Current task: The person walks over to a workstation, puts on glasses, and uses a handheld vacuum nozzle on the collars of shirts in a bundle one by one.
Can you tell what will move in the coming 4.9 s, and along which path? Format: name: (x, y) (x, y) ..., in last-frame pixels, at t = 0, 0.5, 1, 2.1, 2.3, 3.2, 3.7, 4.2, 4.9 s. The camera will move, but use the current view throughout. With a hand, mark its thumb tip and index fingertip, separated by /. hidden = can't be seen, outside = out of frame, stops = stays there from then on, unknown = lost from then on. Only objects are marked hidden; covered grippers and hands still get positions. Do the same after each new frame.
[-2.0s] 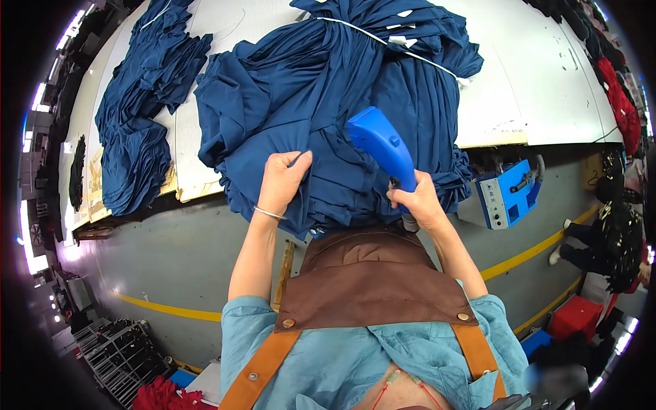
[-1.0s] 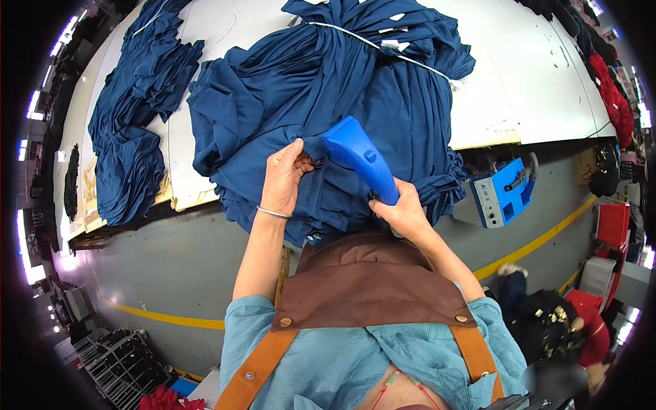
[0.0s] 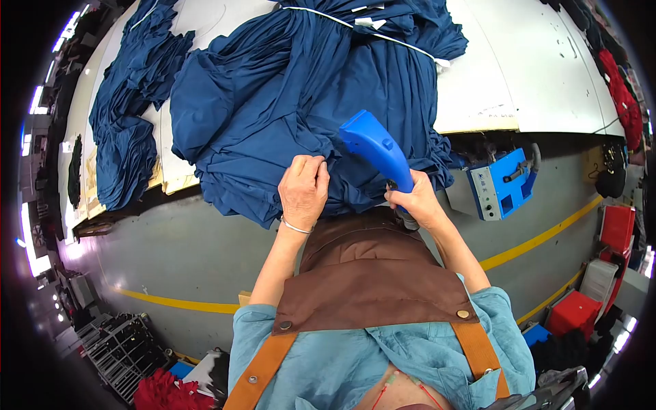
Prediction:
blue handheld vacuum nozzle: (378, 149) (346, 146) (352, 141) (362, 137) (370, 137) (348, 141) (345, 148) (342, 143) (355, 139)
tied bundle of navy shirts with white tags: (316, 105) (309, 107) (303, 106) stops
left hand: (320, 169)/(316, 161) (277, 161)/(271, 154) (282, 161)/(284, 164) (288, 124)/(306, 130) (177, 132)/(183, 119) (277, 151)/(280, 141) (277, 164)/(284, 145) (281, 154)/(283, 147) (303, 143)/(306, 133)
right hand: (389, 195)/(391, 191) (369, 197)/(370, 190) (367, 195)/(368, 188) (374, 190)/(378, 185) (379, 188)/(382, 182) (364, 187)/(366, 180) (364, 191)/(364, 184) (352, 197)/(352, 191) (364, 189)/(366, 185)

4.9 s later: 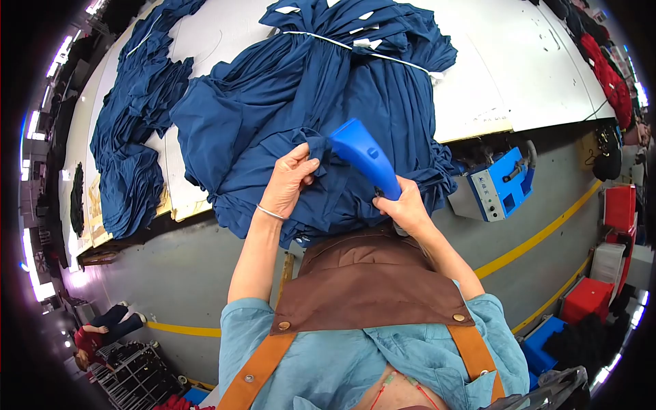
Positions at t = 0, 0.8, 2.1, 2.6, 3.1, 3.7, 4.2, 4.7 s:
blue handheld vacuum nozzle: (366, 156) (362, 154) (387, 152) (380, 150) (356, 161) (361, 160) (358, 157) (377, 150)
left hand: (319, 163)/(320, 154) (306, 161)/(302, 135) (332, 168)/(330, 165) (310, 163)/(312, 156) (310, 161)/(312, 159) (321, 155)/(323, 145) (325, 164)/(321, 130) (192, 135)/(189, 126)
right hand: (378, 202)/(380, 198) (374, 200)/(377, 196) (396, 193)/(398, 189) (391, 195)/(392, 191) (379, 199)/(380, 194) (383, 199)/(385, 195) (379, 197)/(382, 192) (385, 197)/(387, 192)

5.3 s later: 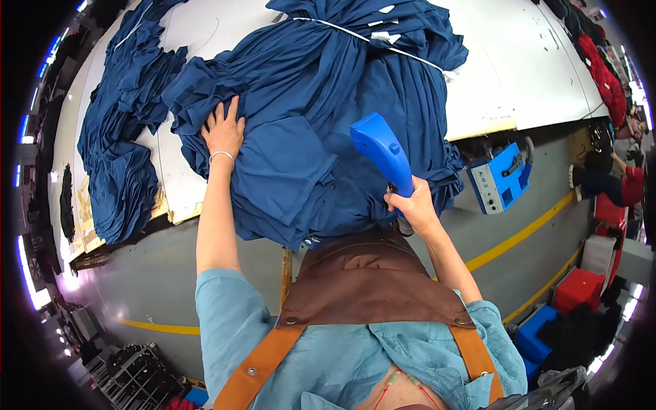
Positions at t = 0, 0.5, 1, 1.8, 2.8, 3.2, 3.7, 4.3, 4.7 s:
blue handheld vacuum nozzle: (384, 152) (379, 163) (379, 164) (378, 166) (353, 162) (378, 157) (360, 158) (375, 166) (377, 168)
left hand: (242, 123)/(235, 102) (324, 176)/(318, 175) (315, 183)/(312, 183) (314, 181)/(311, 176) (298, 165)/(305, 155) (304, 165)/(306, 158) (319, 172)/(316, 142) (179, 150)/(173, 137) (330, 178)/(317, 169)

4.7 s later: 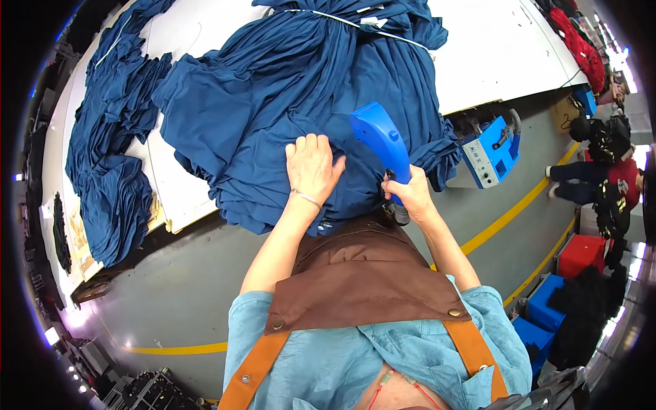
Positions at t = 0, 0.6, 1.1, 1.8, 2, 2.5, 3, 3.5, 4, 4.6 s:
blue handheld vacuum nozzle: (383, 139) (377, 136) (369, 137) (374, 130) (371, 131) (397, 133) (394, 124) (387, 132) (370, 135) (366, 128)
tied bundle of navy shirts with white tags: (310, 110) (316, 108) (316, 107) (318, 106) (323, 106) (339, 93) (306, 95) stops
left hand: (337, 156)/(323, 149) (324, 144)/(326, 140) (307, 160)/(305, 164) (339, 151)/(336, 130) (339, 152)/(333, 130) (176, 150)/(168, 133) (244, 109)/(232, 88) (240, 103)/(225, 84) (283, 165)/(263, 142) (254, 193)/(216, 196)
right hand: (385, 185)/(387, 179) (386, 185)/(387, 180) (384, 184)/(386, 179) (392, 178)/(392, 174) (393, 177)/(392, 173) (409, 174)/(411, 172) (404, 166)/(405, 163) (397, 177)/(397, 172) (385, 178)/(383, 172) (384, 170)/(380, 164)

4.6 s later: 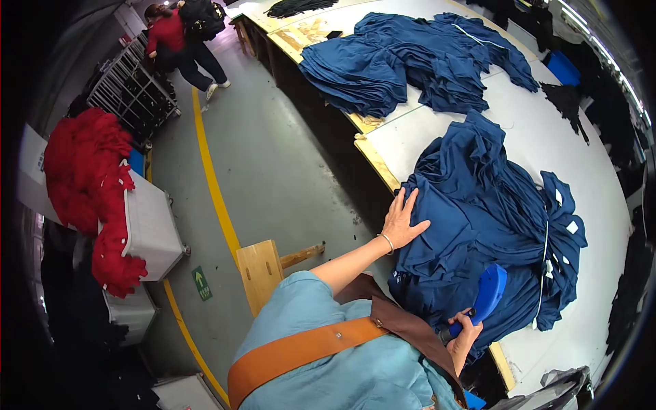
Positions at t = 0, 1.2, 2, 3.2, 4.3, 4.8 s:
tied bundle of navy shirts with white tags: (482, 236) (482, 236) (482, 236) (482, 236) (480, 243) (491, 250)
left hand: (422, 222)/(414, 190) (407, 214)/(395, 188) (245, 9)/(220, 8) (289, 38)/(285, 32) (415, 227)/(420, 230) (424, 265)/(427, 268)

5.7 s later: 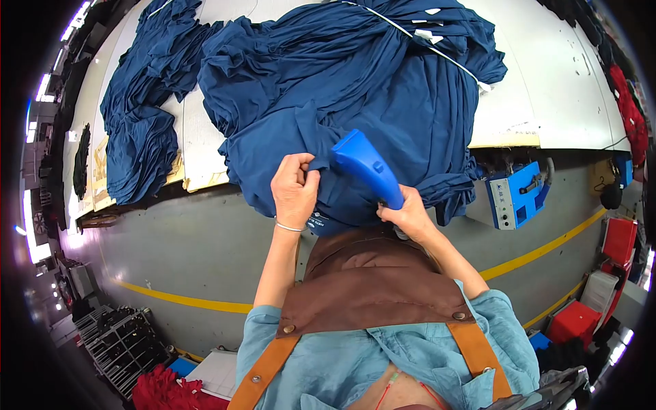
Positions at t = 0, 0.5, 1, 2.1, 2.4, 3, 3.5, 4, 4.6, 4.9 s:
blue handheld vacuum nozzle: (369, 167) (355, 167) (401, 152) (361, 156) (364, 152) (385, 146) (403, 148) (372, 156) (368, 156) (397, 146)
left hand: (315, 170)/(311, 158) (312, 166)/(315, 154) (314, 156)/(311, 162) (321, 170)/(334, 146) (325, 169)/(339, 146) (233, 149)/(233, 130) (342, 148)/(333, 140) (326, 156)/(329, 140) (310, 153)/(316, 147) (325, 151)/(332, 143)
right hand: (384, 211)/(385, 205) (373, 211)/(374, 206) (399, 203)/(401, 198) (382, 197)/(384, 195) (383, 195)/(386, 192) (389, 193)/(391, 188) (400, 194)/(401, 188) (395, 201)/(396, 195) (385, 202)/(386, 197) (398, 198)/(399, 192)

